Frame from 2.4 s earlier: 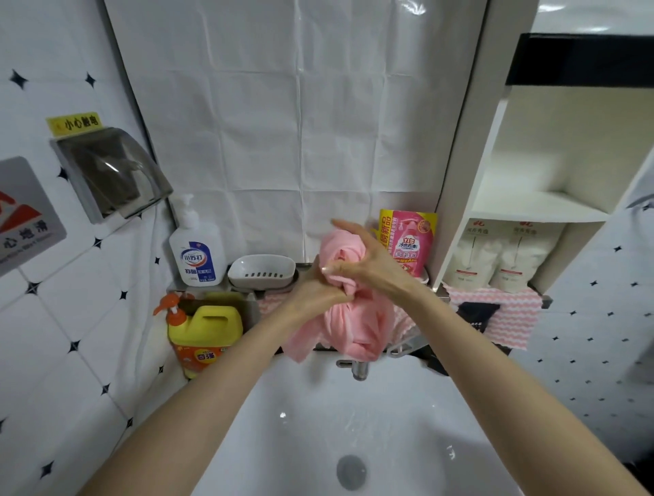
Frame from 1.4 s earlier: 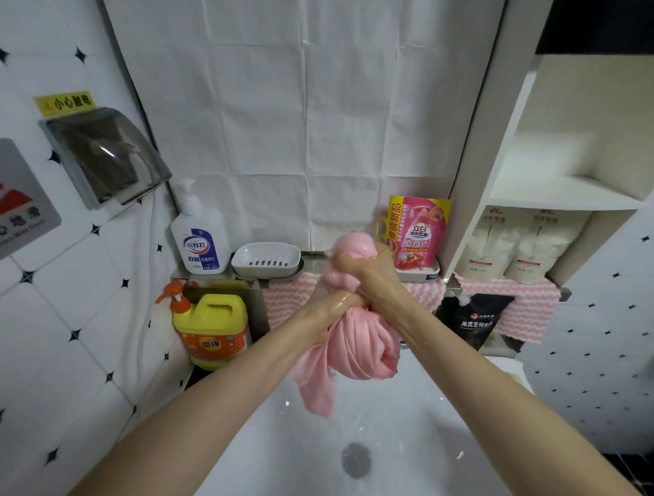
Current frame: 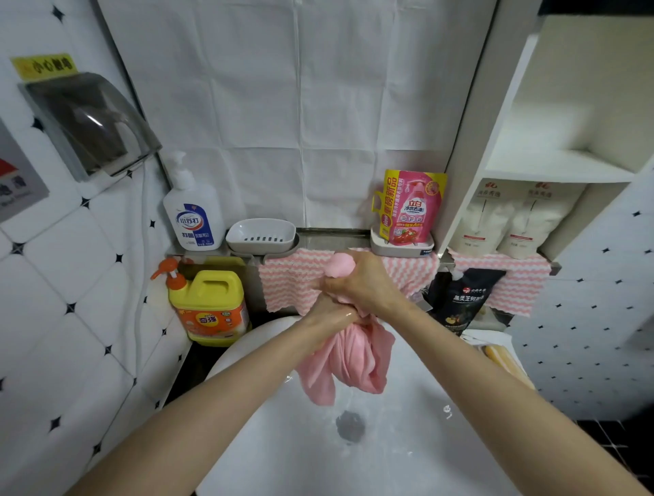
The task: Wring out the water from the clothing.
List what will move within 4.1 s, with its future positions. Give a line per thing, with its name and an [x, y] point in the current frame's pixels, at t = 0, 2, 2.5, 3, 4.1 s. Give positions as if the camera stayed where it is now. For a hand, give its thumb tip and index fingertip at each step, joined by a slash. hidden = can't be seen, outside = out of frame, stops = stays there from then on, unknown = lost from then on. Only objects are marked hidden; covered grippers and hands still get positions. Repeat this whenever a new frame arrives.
pink satin robe: [349, 332] hidden [360, 264] [356, 255] [370, 242]

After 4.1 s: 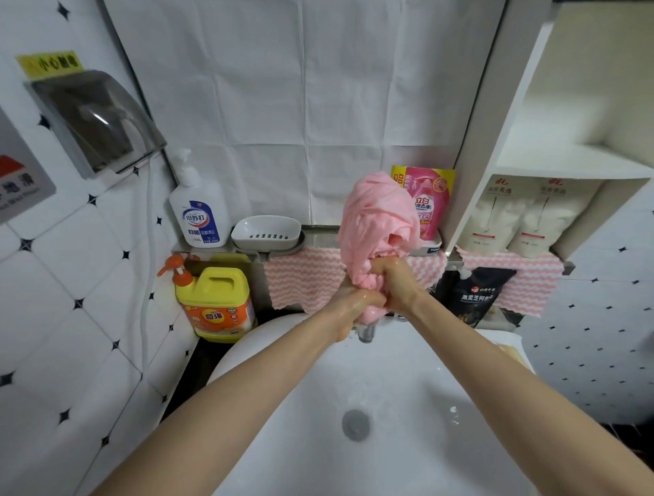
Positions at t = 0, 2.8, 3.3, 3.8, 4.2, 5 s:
pink satin robe: [375, 240] [362, 244] [325, 344] [339, 300] [359, 283] [374, 275]
left hand: [379, 306]/[383, 295] [375, 306]/[360, 308] unknown

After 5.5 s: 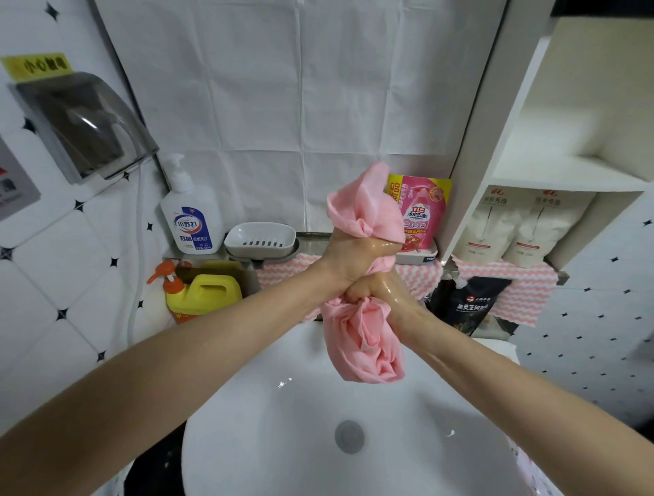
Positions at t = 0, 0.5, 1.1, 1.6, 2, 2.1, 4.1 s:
pink satin robe: [365, 276] [382, 245] [368, 238] [369, 238] [367, 232] [366, 230] [417, 230]
left hand: [400, 241]/[390, 222] [414, 284]/[387, 260] [388, 298]/[376, 291] [380, 290]/[384, 293] unknown
right hand: [342, 303]/[355, 303] [361, 254]/[354, 263] [340, 266]/[343, 244] [342, 265]/[353, 255] unknown

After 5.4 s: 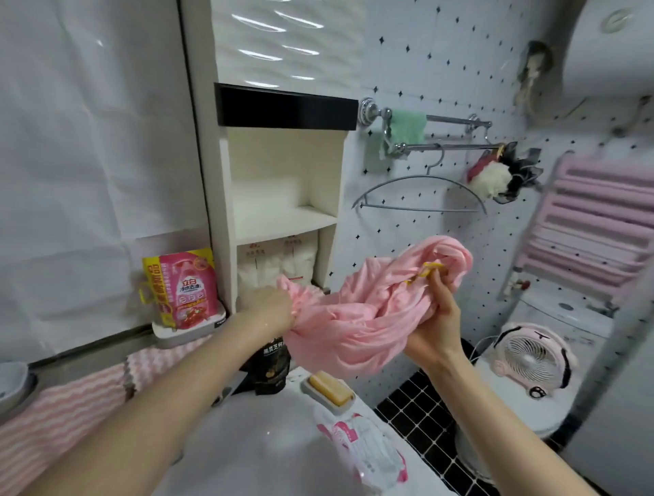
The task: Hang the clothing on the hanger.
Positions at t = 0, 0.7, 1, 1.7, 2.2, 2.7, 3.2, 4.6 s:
pink satin robe: [368, 312] [485, 276] [484, 253] [468, 262] [469, 271] [464, 262] [468, 267] [416, 274]
left hand: [284, 308]/[277, 302] [444, 188]/[443, 190] [452, 196]/[457, 192] [476, 216]/[485, 233] [461, 213]/[465, 216] [463, 221]/[454, 236] [453, 208]/[447, 199] [371, 229]/[372, 232]
right hand: [422, 269]/[409, 261] [510, 229]/[493, 243] [501, 241]/[512, 210] [515, 220]/[509, 220] [490, 207]/[485, 205] [511, 203]/[497, 203] [515, 195]/[517, 195] [455, 226]/[448, 234]

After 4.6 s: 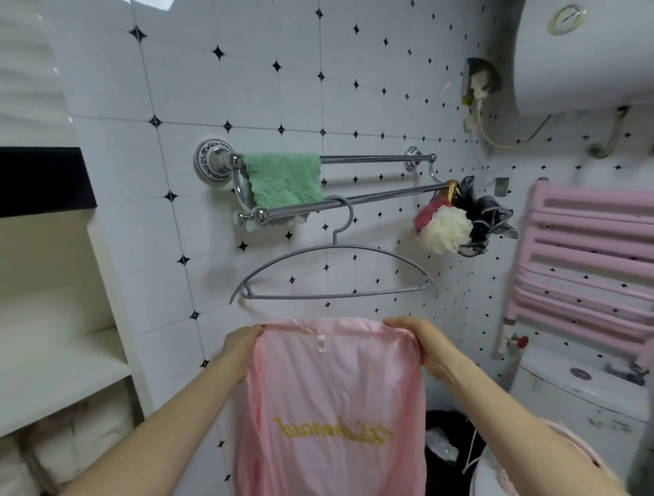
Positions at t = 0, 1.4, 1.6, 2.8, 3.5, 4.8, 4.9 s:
pink satin robe: [332, 409] [337, 388] [343, 386] [354, 374] [354, 364] [325, 365] [327, 365]
gray clothes hanger: [334, 269] [358, 270] [361, 271] [359, 272] [352, 274] [332, 276] [334, 275]
left hand: [263, 331]/[266, 335] [311, 306]/[304, 303] [300, 302]/[289, 309] [255, 294]/[275, 286] [272, 284]/[284, 272] [303, 237]/[309, 245] [283, 237]/[292, 243]
right hand: [385, 322]/[382, 327] [390, 286]/[382, 292] [392, 286]/[383, 293] [442, 311]/[461, 315] [391, 342]/[388, 314] [414, 280]/[424, 296] [416, 269]/[411, 281]

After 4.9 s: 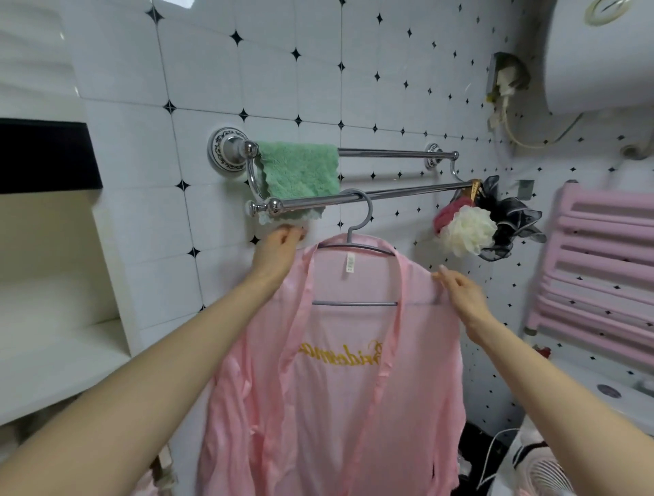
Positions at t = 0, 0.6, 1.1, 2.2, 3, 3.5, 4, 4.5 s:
pink satin robe: [339, 368] [340, 371] [338, 378] [326, 376] [324, 465] [336, 467] [333, 451] [335, 450]
left hand: [297, 231]/[306, 238] [257, 278]/[263, 274] [249, 278]/[254, 275] [225, 372]/[221, 386] [136, 390]/[122, 403] outside outside outside
right hand: [437, 270]/[431, 283] [418, 272]/[415, 265] [424, 271]/[416, 270] [305, 356]/[305, 368] [302, 402]/[302, 405] [300, 393]/[297, 392] [285, 419]/[288, 397] [297, 407]/[300, 395]

